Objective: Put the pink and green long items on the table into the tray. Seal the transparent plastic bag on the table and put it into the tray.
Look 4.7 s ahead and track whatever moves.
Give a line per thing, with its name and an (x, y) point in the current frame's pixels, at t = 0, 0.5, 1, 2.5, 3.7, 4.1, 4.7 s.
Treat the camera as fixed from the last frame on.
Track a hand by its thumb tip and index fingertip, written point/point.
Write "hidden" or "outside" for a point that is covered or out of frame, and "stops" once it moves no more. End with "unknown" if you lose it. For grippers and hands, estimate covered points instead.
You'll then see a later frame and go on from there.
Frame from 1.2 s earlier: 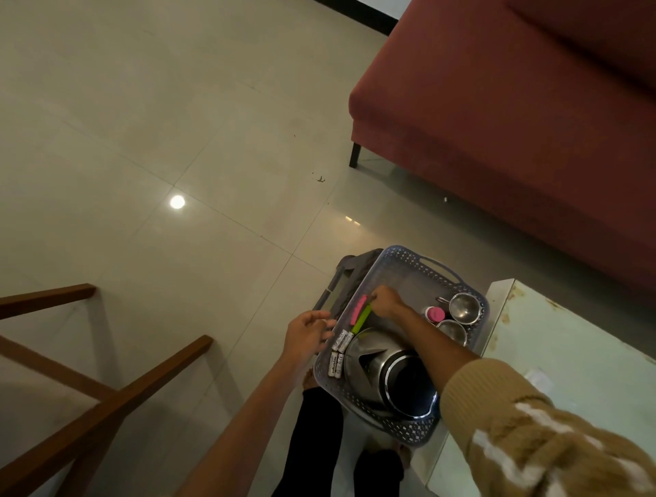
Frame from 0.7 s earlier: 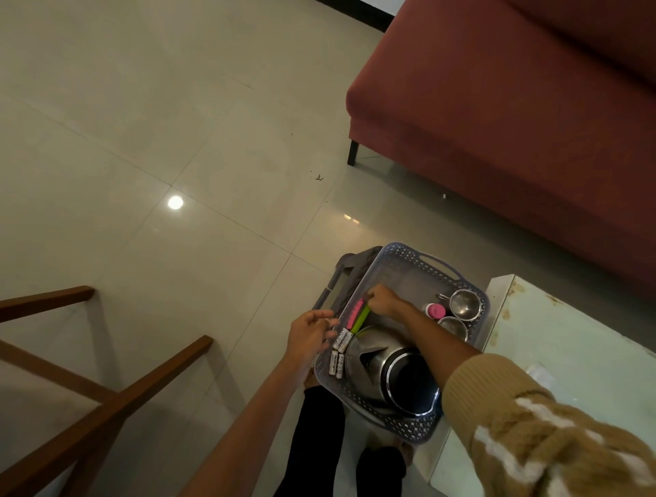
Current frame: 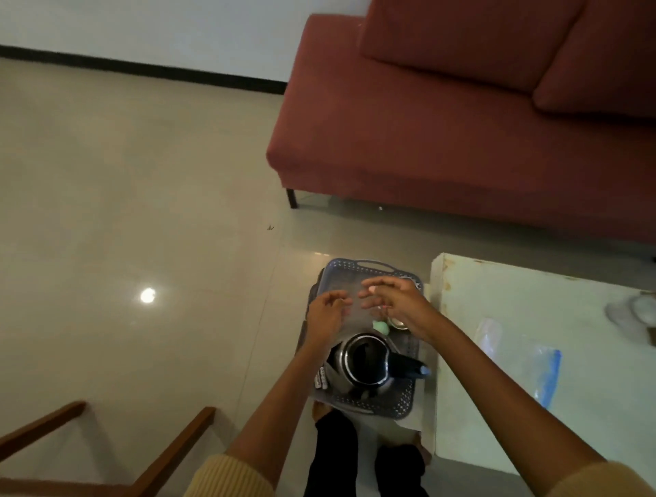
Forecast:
transparent plastic bag with blue zipper: (520, 361) (520, 361) (492, 358) (575, 382) (543, 339) (545, 332) (544, 328)
left hand: (341, 305)/(348, 298) (494, 343)/(506, 341) (556, 424)/(559, 423) outside outside/(655, 361) (651, 356)/(580, 294) (631, 390)/(623, 327)
right hand: (369, 291)/(361, 286) (539, 372)/(526, 366) (566, 433)/(554, 428) outside outside outside outside

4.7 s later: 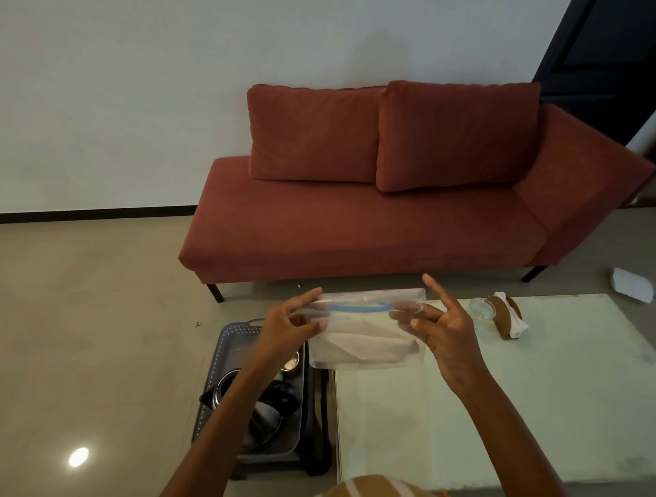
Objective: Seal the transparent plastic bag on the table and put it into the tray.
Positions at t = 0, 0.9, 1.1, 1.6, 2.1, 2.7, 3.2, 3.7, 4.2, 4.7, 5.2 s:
transparent plastic bag with blue zipper: (366, 329) (356, 327) (361, 331) (366, 306) (345, 315) (357, 335) (346, 344) (201, 315) (227, 331) (246, 346) (248, 347)
left hand: (324, 323)/(320, 289) (319, 306)/(320, 307) (315, 292)/(319, 293) (275, 304)/(320, 304) (334, 317)/(325, 306) (355, 334)/(336, 316) (330, 348)/(328, 342) (186, 322)/(186, 322) (214, 339)/(213, 339) (231, 350)/(233, 354) (236, 360)/(252, 339)
right hand: (409, 313)/(420, 275) (416, 307)/(418, 307) (422, 300)/(419, 293) (403, 317)/(399, 295) (370, 334)/(370, 322) (376, 327)/(374, 324) (364, 333)/(358, 332) (279, 342)/(272, 346) (236, 371)/(243, 362) (226, 403)/(233, 367) (219, 397)/(223, 360)

